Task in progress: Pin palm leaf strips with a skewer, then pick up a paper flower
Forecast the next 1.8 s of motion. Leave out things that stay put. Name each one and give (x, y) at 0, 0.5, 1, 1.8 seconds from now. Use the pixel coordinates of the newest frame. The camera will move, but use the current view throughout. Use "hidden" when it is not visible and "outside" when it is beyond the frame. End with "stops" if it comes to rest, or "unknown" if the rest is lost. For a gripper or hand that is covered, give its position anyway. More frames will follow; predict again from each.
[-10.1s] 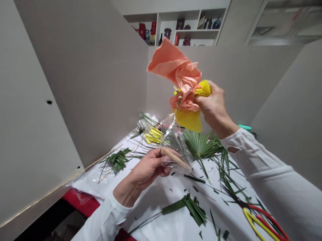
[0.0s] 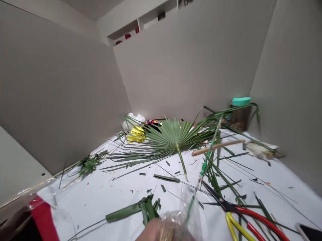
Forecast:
clear plastic bag of wooden skewers: hidden hidden (46, 184) (93, 122)

